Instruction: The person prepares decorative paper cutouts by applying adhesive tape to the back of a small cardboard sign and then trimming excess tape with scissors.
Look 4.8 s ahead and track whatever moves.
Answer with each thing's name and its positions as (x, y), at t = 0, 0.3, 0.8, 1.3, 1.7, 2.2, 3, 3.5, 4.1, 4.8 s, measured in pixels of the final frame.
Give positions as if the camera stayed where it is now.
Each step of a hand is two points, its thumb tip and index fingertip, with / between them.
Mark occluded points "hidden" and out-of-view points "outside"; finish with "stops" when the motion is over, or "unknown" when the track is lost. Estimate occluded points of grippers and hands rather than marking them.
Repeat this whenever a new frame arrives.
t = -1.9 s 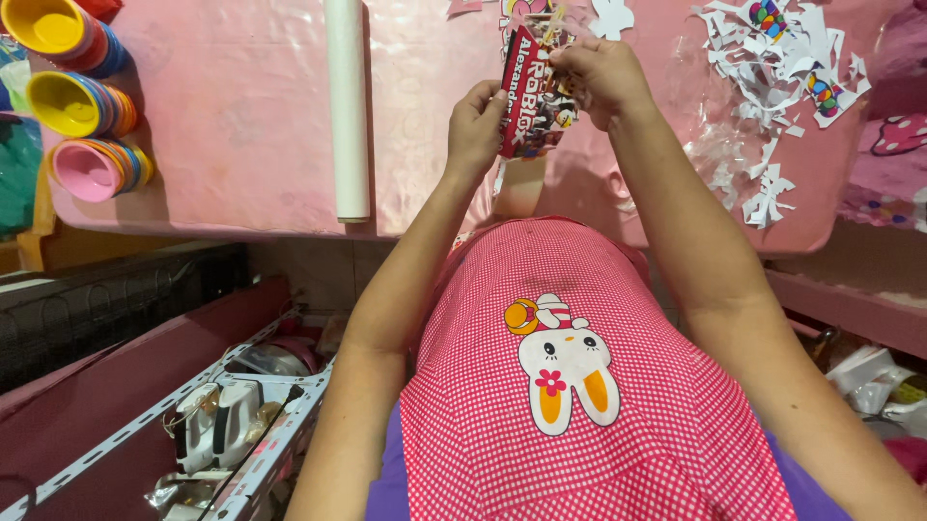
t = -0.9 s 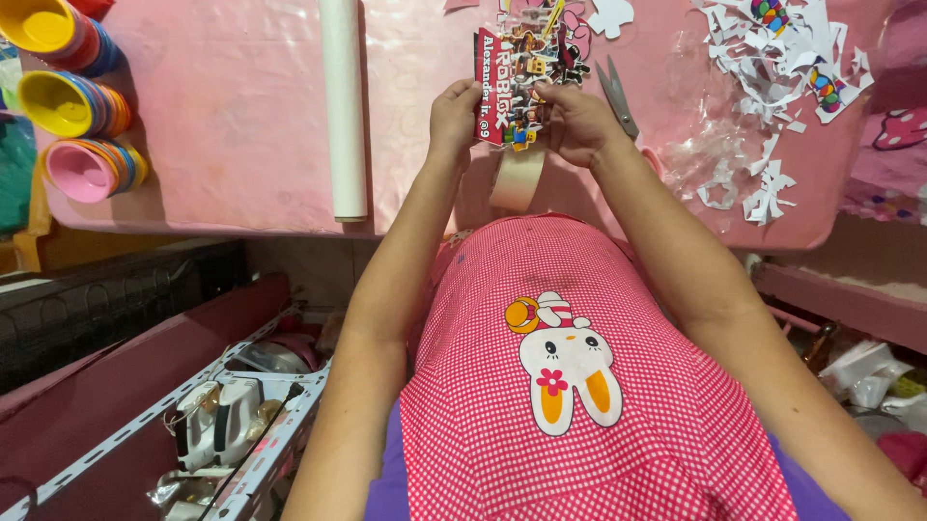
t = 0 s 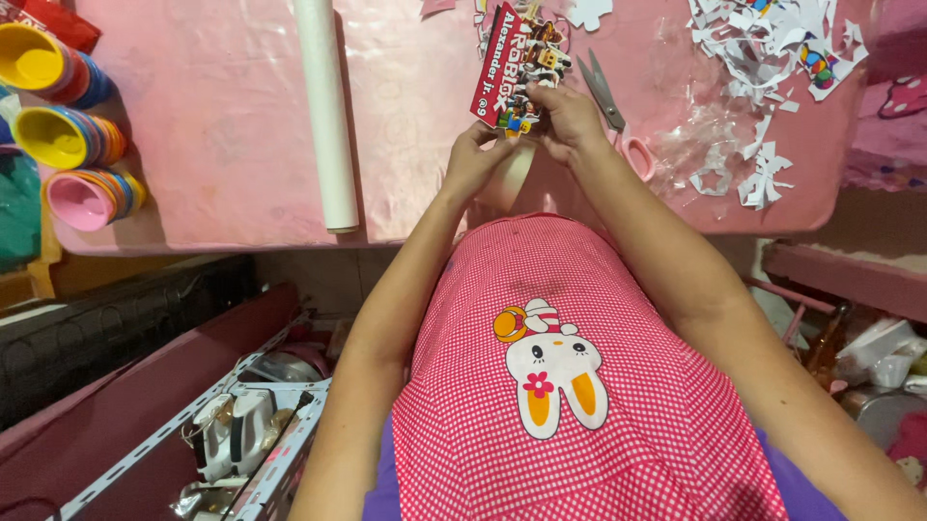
red Roblox name sign: (517, 71) (537, 79) (535, 78) (538, 77) (543, 79) (548, 86) (600, 21) (647, 4) (726, 5) (713, 22)
roll of clear tape: (507, 177) (507, 177) (507, 177) (507, 177) (510, 181) (510, 190) (495, 160) (474, 165) (514, 140) (473, 133)
left hand: (518, 140)/(512, 127) (523, 145)/(518, 144) (520, 142)/(517, 145) (521, 143)/(518, 145) (535, 168)/(523, 139) (529, 164)/(512, 171) (513, 160)/(492, 167) (498, 142)/(468, 164) (510, 132)/(511, 131) (482, 122)/(464, 135)
right hand: (527, 85)/(536, 87) (561, 56)/(556, 61) (582, 62)/(579, 72) (599, 37)/(579, 60) (569, 59)/(582, 67) (583, 61)/(588, 68) outside outside outside (764, 16)/(770, 29)

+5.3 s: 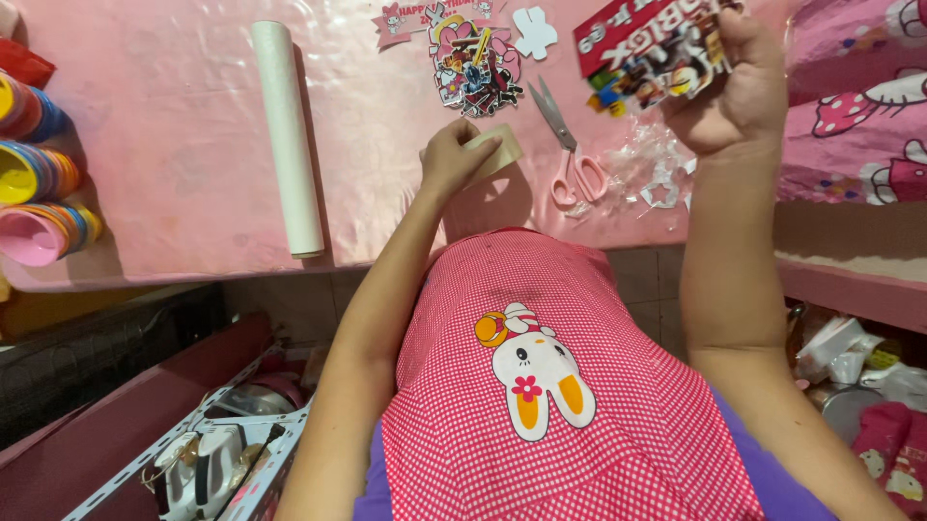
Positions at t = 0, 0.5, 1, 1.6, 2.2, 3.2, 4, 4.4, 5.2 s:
red Roblox name sign: (652, 52) (504, 119) (436, 165) (436, 174) (438, 178) (439, 178) (435, 181) (429, 181) (439, 185)
left hand: (495, 138)/(476, 147) (415, 158)/(457, 155) (355, 186)/(425, 166) (348, 188)/(421, 165) (353, 194)/(416, 168) (355, 185)/(428, 167) (431, 218)/(421, 201) (423, 219)/(419, 197) (426, 232)/(415, 208)
right hand: (719, 20)/(692, 0) (546, 107)/(548, 107) (469, 146)/(479, 151) (474, 162)/(484, 167) (474, 166)/(486, 173) (473, 170)/(483, 170) (465, 177)/(481, 176) (524, 157)/(501, 193) (500, 154)/(487, 167)

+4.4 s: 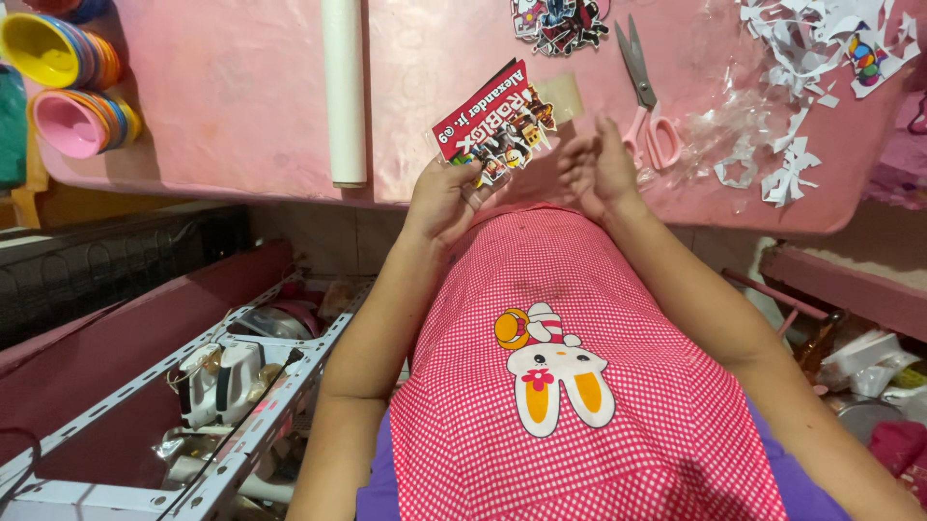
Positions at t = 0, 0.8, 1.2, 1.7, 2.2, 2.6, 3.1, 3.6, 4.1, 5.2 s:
red Roblox name sign: (495, 124) (502, 131) (509, 132) (496, 148) (508, 147) (513, 149) (529, 143) stops
pink-handled scissors: (646, 95) (646, 95) (646, 95) (646, 95) (646, 95) (646, 95) (654, 99) (657, 100) (656, 145) (622, 126)
left hand: (482, 166)/(481, 141) (480, 181)/(471, 154) (474, 169)/(470, 151) (528, 117)/(505, 113) (530, 113)/(523, 99) (534, 114)/(523, 99) (533, 118)/(526, 83) (539, 107)/(527, 73) (531, 115)/(520, 72) (535, 120)/(531, 76)
right hand: (605, 111)/(570, 149) (575, 104)/(557, 118) (560, 110)/(554, 121) (541, 127)/(542, 142) (555, 118)/(551, 132) (584, 117)/(566, 134) (634, 152)/(652, 146) (664, 156)/(655, 124) (692, 196)/(655, 159) (646, 167)/(623, 142)

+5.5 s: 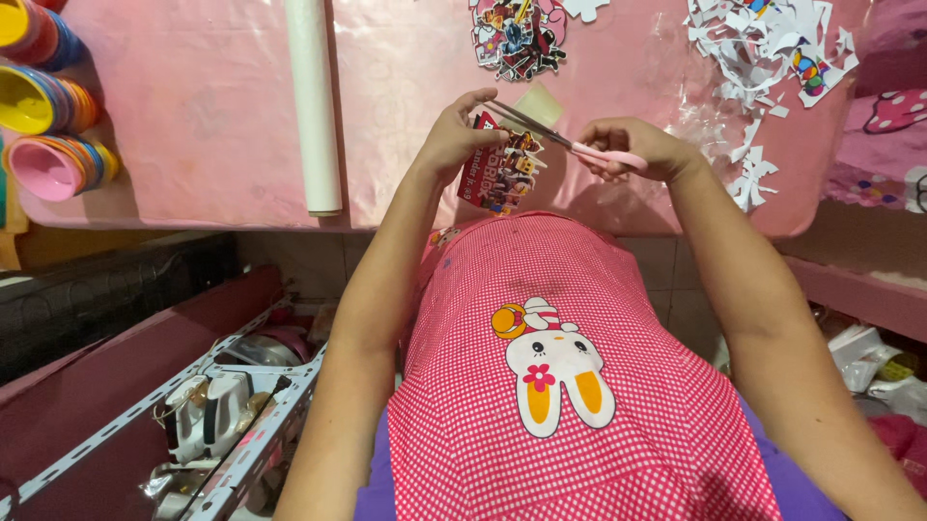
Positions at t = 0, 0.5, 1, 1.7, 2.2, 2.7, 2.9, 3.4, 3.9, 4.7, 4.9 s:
red Roblox name sign: (500, 165) (507, 168) (504, 172) (459, 177) (445, 159) stops
roll of clear tape: (536, 109) (536, 109) (536, 109) (524, 123) (528, 123) (552, 131) (537, 155) (552, 163) (543, 166) stops
pink-handled scissors: (562, 140) (555, 135) (641, 107) (653, 134) stops
left hand: (505, 139)/(497, 93) (515, 142)/(502, 95) (508, 146)/(498, 103) (455, 138)/(444, 110) (463, 116)/(424, 76) (560, 156)/(539, 142) (556, 149)/(531, 152) (563, 177)/(547, 159) (567, 170)/(542, 154) (523, 163)/(515, 152) (493, 154)/(486, 142)
right hand: (597, 181)/(576, 154) (586, 167)/(557, 139) (610, 157)/(632, 119) (514, 143)/(543, 89) (530, 93)/(544, 102) (560, 92)/(569, 98) (568, 86)/(577, 96) (601, 69)/(605, 76) (614, 71)/(617, 78) (610, 98)/(611, 94) (610, 98)/(612, 94)

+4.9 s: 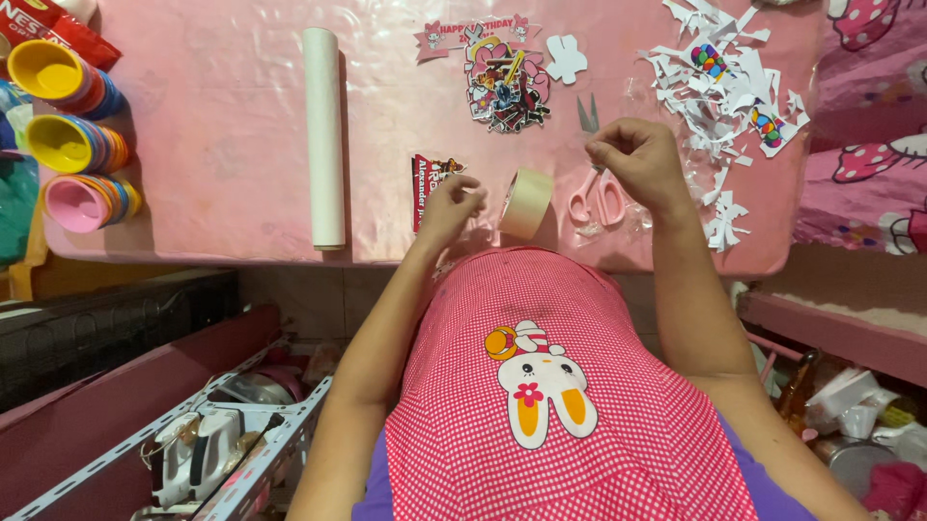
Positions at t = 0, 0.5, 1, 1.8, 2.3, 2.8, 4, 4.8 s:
red Roblox name sign: (432, 188) (440, 195) (441, 197) (440, 201) (442, 189) (463, 161) (488, 128) (493, 136)
left hand: (485, 194)/(479, 184) (450, 203)/(389, 169) (444, 211)/(409, 186) (438, 208)/(414, 191) (435, 181)/(426, 177) (450, 154)/(444, 152) (467, 128)/(467, 124) (469, 143)/(468, 139)
right hand: (587, 145)/(588, 142) (583, 145)/(586, 142) (585, 147)/(587, 145) (584, 148)/(586, 145) (583, 148)/(585, 146) (585, 149)/(586, 145) (565, 139)/(570, 148) (566, 135)/(573, 144)

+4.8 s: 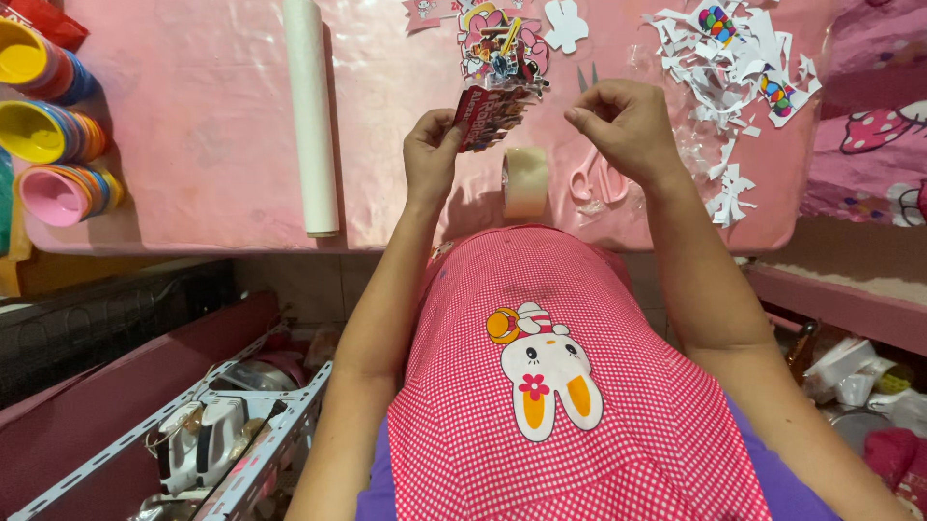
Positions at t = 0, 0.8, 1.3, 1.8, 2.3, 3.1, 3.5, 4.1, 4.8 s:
pink-handled scissors: (595, 142) (595, 142) (595, 142) (600, 134) (594, 134) (674, 104) (691, 90) (631, 150) (620, 162)
right hand: (569, 112)/(576, 121) (570, 104)/(578, 113) (574, 99)/(576, 84) (592, 179)/(604, 172) (578, 182)/(596, 146) (662, 162)/(675, 120) (664, 132)/(675, 101) (633, 208)/(639, 151) (629, 224)/(628, 169)

